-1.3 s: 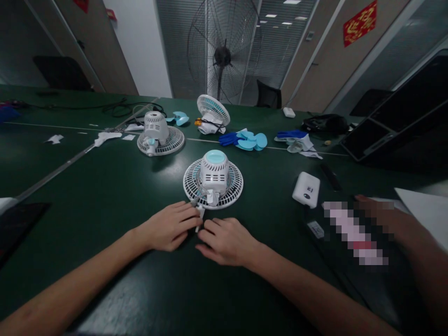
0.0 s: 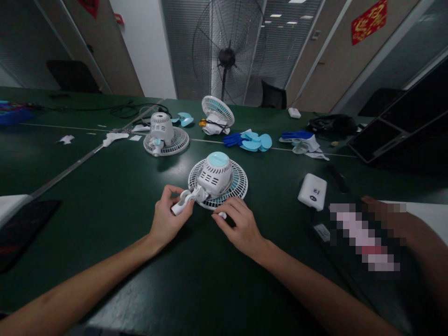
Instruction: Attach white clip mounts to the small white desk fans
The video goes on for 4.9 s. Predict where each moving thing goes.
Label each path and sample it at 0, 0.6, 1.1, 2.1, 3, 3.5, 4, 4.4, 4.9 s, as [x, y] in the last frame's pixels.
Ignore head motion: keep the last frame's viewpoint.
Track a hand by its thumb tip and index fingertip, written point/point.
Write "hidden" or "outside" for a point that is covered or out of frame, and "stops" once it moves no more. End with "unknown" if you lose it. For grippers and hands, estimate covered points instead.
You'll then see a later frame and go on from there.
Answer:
white plastic clip mount: [182, 203] [196, 202] [207, 206] [212, 208] stops
small white thumb screw: [223, 215] [222, 211] [226, 201] [220, 202] stops
left hand: [194, 202]/[184, 196] [200, 208]/[196, 195] [208, 221]/[204, 198] [207, 221]/[209, 199] [205, 220]/[211, 199] [205, 222]/[212, 203] [204, 221]/[210, 201] stops
right hand: [215, 215]/[214, 215] [216, 215]/[218, 206] [225, 206]/[221, 196] [226, 207]/[219, 196] [223, 208]/[217, 192] [223, 205]/[220, 201] [226, 205]/[220, 199] [228, 207]/[222, 200] [228, 206]/[225, 200]

